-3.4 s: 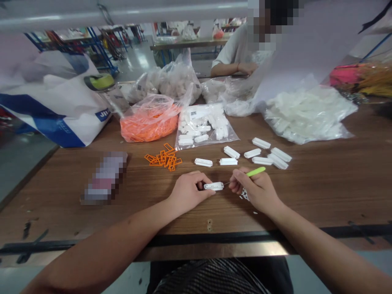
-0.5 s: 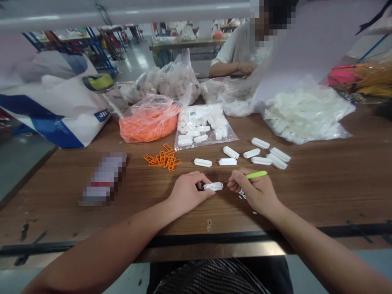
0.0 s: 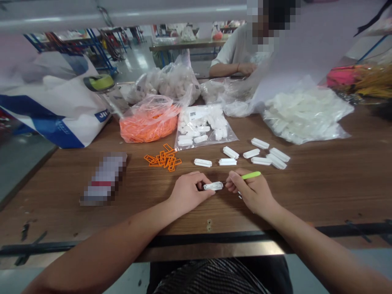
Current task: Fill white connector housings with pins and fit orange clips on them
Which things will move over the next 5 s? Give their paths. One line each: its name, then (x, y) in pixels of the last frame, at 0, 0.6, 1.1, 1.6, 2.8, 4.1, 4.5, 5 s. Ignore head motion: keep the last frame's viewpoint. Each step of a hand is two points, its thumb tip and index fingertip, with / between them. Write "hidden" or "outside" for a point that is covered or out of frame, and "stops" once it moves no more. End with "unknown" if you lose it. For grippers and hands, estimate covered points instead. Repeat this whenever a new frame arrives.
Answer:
green-handled pick tool: (246, 176) (247, 174) (244, 185) (246, 175) (247, 175) (269, 168) (285, 193) hidden
left hand: (213, 191)/(210, 188) (213, 191)/(210, 188) (213, 191)/(211, 188) (213, 191)/(211, 188) (212, 191)/(210, 189) (211, 190)/(209, 188) (208, 187)/(208, 182) (209, 189)/(210, 180)
right hand: (230, 173)/(227, 186) (231, 170)/(229, 183) (229, 180)/(231, 193) (231, 171)/(229, 183) (230, 171)/(229, 184) (253, 168)/(250, 174) (288, 187)/(269, 183) (188, 161)/(188, 165)

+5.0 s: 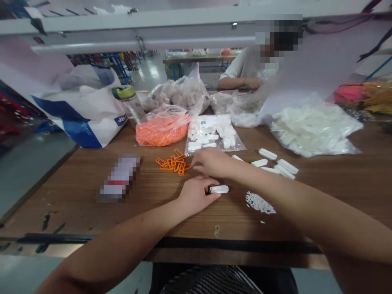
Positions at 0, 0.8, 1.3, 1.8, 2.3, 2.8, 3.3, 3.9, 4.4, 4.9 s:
white connector housing: (219, 189) (219, 189) (217, 183) (217, 177) (223, 184) (221, 183) (218, 179) stops
orange clip: hidden (191, 164) (232, 163) (235, 188) (231, 173) (225, 178) (222, 177) stops
orange clip: hidden (186, 167) (229, 167) stops
left hand: (218, 194)/(219, 185) (219, 192)/(220, 184) (217, 187)/(222, 178) (219, 177)/(221, 175) (227, 186)/(227, 172) (227, 186)/(223, 174) (224, 183)/(221, 171) (222, 179)/(218, 169) (221, 177)/(218, 169) (221, 177)/(221, 170)
right hand: (198, 166)/(198, 169) (201, 163)/(197, 164) (240, 165)/(232, 163) (245, 184)/(239, 187) (236, 177)/(234, 180) (229, 186)/(224, 188) (227, 187)/(223, 185) (226, 186)/(223, 187) (226, 189)/(222, 187) (225, 188)/(223, 190)

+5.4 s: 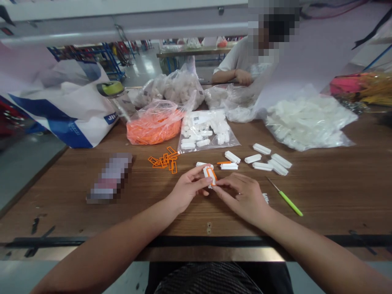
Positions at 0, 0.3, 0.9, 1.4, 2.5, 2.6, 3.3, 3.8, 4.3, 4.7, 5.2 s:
white connector housing: (210, 177) (210, 178) (214, 185) (214, 186) (212, 182) (210, 178) (209, 177) (208, 176) (209, 176) (208, 177) (210, 180)
green-handled pick tool: (287, 199) (287, 199) (287, 199) (287, 199) (287, 199) (287, 199) (287, 199) (287, 199) (287, 199) (287, 199) (306, 188)
orange clip: (212, 176) (212, 178) (216, 187) (215, 187) (211, 182) (209, 179) (208, 177) (207, 177) (209, 176) (207, 176) (207, 180)
left hand: (214, 179)/(213, 166) (214, 181)/(214, 165) (219, 190)/(220, 171) (218, 193)/(221, 172) (213, 182)/(216, 167) (212, 179)/(215, 164) (210, 175)/(213, 166) (210, 175)/(211, 168) (212, 176)/(211, 170) (208, 172)/(213, 166) (208, 175)/(214, 168)
right hand: (216, 187)/(214, 188) (221, 186)/(219, 193) (222, 182)/(219, 185) (223, 181)/(220, 184) (223, 184)/(212, 178) (223, 183)/(212, 179) (220, 188)/(212, 185) (220, 189)/(213, 188) (220, 188)/(214, 189) (289, 193)/(271, 189) (288, 185)/(292, 187)

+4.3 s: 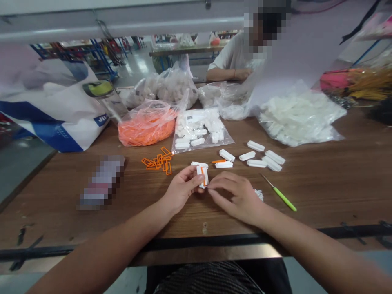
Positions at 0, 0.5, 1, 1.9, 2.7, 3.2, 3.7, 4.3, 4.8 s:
green-handled pick tool: (280, 194) (280, 194) (299, 184) (238, 172) (244, 171) (236, 184) (241, 184) (236, 181) (235, 201)
orange clip: (203, 176) (202, 176) (202, 180) (201, 179) (204, 178) (204, 179) (203, 180) (204, 181) (206, 184)
left hand: (205, 176)/(205, 169) (202, 172)/(207, 165) (202, 176)/(209, 167) (202, 177)/(210, 166) (207, 182)/(216, 171) (209, 186)/(215, 170) (210, 185)/(216, 171) (206, 178)/(214, 169) (206, 184)/(207, 169)
right hand: (214, 188)/(208, 189) (283, 189)/(266, 186) (282, 182)/(285, 184) (225, 170)/(222, 176) (230, 166)/(226, 171) (227, 180)/(220, 184) (229, 179)/(223, 182) (225, 179)/(219, 183) (223, 194)/(214, 192)

